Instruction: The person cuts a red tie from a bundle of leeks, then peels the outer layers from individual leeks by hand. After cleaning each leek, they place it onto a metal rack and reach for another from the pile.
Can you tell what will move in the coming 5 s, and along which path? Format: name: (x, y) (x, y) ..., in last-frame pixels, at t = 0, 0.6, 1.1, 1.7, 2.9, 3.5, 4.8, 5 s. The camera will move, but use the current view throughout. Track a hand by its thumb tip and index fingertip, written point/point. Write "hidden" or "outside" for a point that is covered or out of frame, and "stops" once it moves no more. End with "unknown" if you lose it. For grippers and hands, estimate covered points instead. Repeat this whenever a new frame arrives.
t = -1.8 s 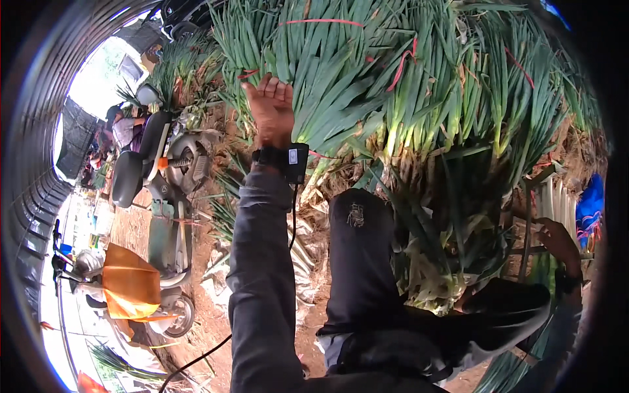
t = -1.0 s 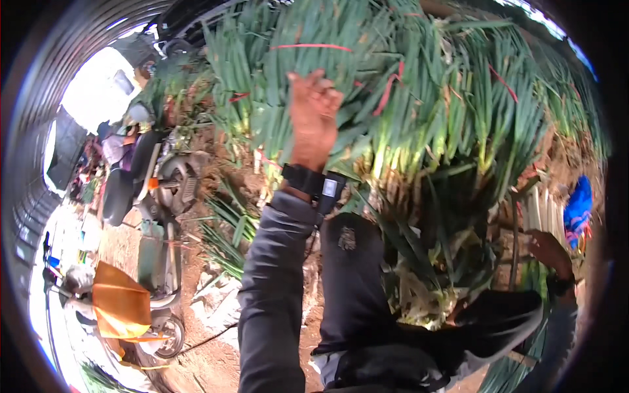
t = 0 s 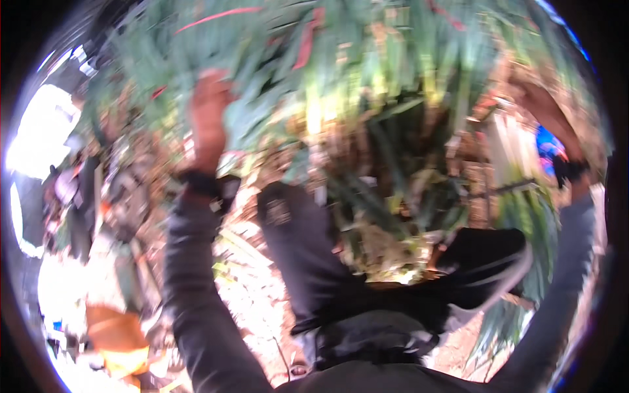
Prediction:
left hand: (220, 93)/(223, 84) (180, 90)/(201, 88) (187, 75)/(207, 74) (214, 62)/(222, 62) (184, 54)/(197, 49) (173, 56)/(185, 51) (185, 79)/(189, 72) (185, 69)/(192, 67)
right hand: (514, 95)/(508, 82) (471, 134)/(463, 121) (460, 140)/(454, 126) (451, 148)/(447, 134) (449, 152)/(444, 136) (442, 156)/(436, 138) (452, 124)/(447, 110) (448, 139)/(443, 123)

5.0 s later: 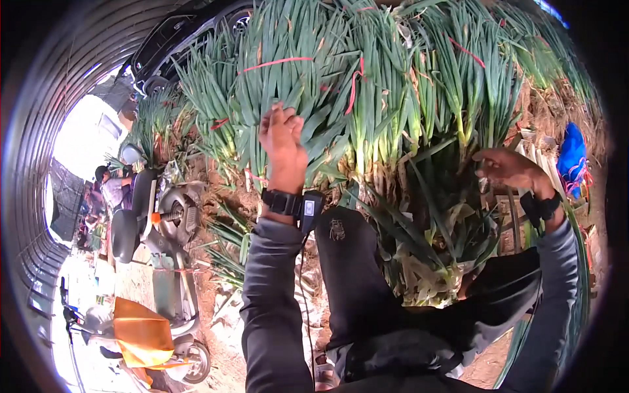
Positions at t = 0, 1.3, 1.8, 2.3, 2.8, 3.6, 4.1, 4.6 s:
left hand: (273, 106)/(278, 106) (319, 130)/(314, 120) (325, 106)/(325, 105) (364, 110)/(364, 105) (377, 131)/(381, 130) (359, 135)/(366, 135) (355, 132)/(365, 134) (366, 131)/(374, 130)
right hand: (479, 173)/(476, 159) (484, 181)/(480, 173) (483, 187)/(479, 178) (484, 190)/(481, 183) (469, 189)/(469, 179) (411, 163)/(413, 165) (406, 160)/(408, 162) (402, 172)/(407, 163)

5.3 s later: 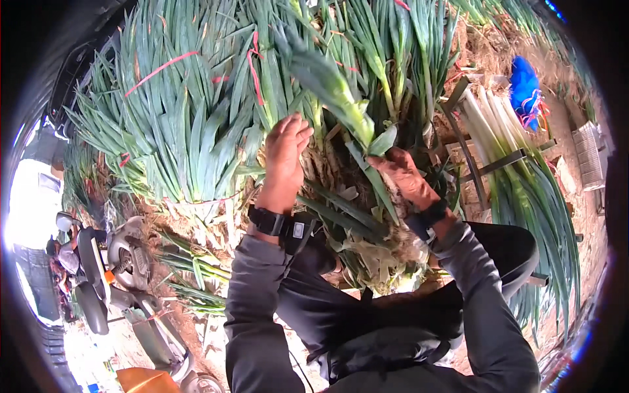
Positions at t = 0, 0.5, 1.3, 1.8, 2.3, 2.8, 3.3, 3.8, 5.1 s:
large leek with green leaves and roots: (354, 118) (345, 122) (270, 112) (275, 118) (263, 90) (252, 105) (269, 115) (280, 102) (220, 107)
left hand: (297, 117)/(299, 115) (339, 116)/(338, 121) (253, 116)/(254, 98) (272, 120)/(263, 101) (250, 104)/(239, 92) (253, 111)/(254, 98) (251, 114)/(266, 97) (282, 104)/(278, 86) (219, 101)/(210, 92)
right hand: (376, 162)/(372, 155) (372, 191)/(368, 182) (336, 148)/(328, 145) (318, 145)/(320, 145) (388, 242)/(385, 237) (284, 122)/(281, 126) (327, 152)/(313, 140) (326, 148)/(316, 119) (376, 216)/(380, 191)

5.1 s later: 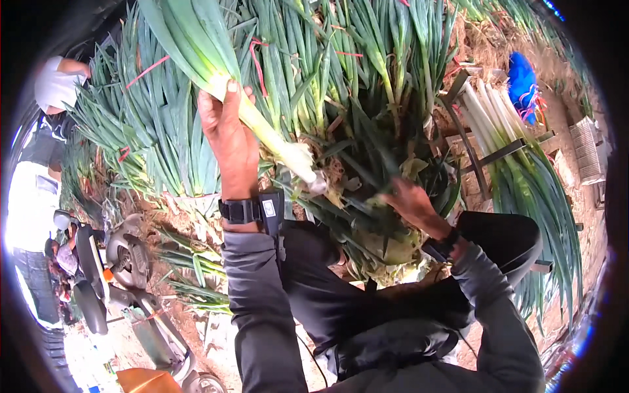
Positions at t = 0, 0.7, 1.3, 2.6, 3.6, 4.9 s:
large leek with green leaves and roots: (229, 93) (222, 101) (222, 98) (232, 78) (218, 87) (227, 93)
left hand: (230, 86)/(220, 78) (221, 89)/(227, 88) (219, 82)/(221, 85) (228, 81)/(241, 81) (214, 80)/(213, 80) (228, 83)/(204, 79)
right hand: (382, 205)/(385, 181) (310, 155)/(303, 148) (405, 222)/(407, 204) (416, 205)/(415, 197) (378, 206)/(375, 189) (360, 184)/(348, 166)

